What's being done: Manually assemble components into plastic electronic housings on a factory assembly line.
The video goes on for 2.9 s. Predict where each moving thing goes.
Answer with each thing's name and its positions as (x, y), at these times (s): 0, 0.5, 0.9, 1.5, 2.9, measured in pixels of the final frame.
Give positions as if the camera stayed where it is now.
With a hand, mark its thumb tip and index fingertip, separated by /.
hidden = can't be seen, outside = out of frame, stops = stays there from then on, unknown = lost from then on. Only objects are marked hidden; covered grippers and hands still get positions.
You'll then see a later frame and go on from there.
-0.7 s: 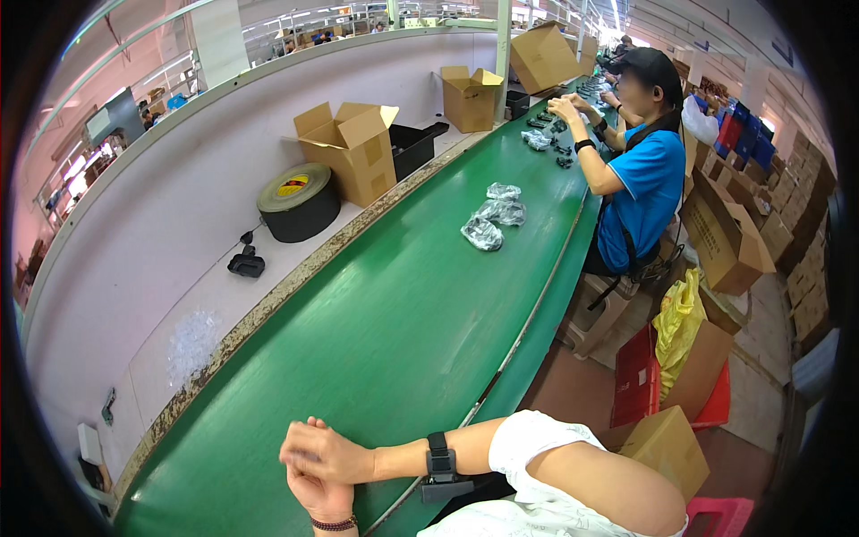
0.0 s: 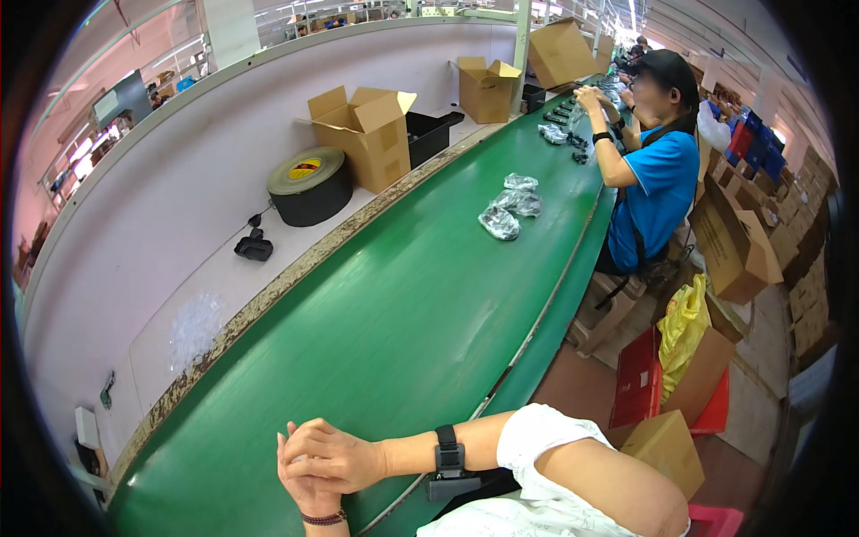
left hand: (273, 434)/(290, 426) (278, 410)/(293, 399) (264, 409)/(288, 409) (269, 405)/(289, 406) (289, 398)/(304, 387)
right hand: (303, 478)/(292, 473) (313, 428)/(304, 422) (305, 430)/(298, 419) (307, 440)/(293, 424) (305, 435)/(298, 428)

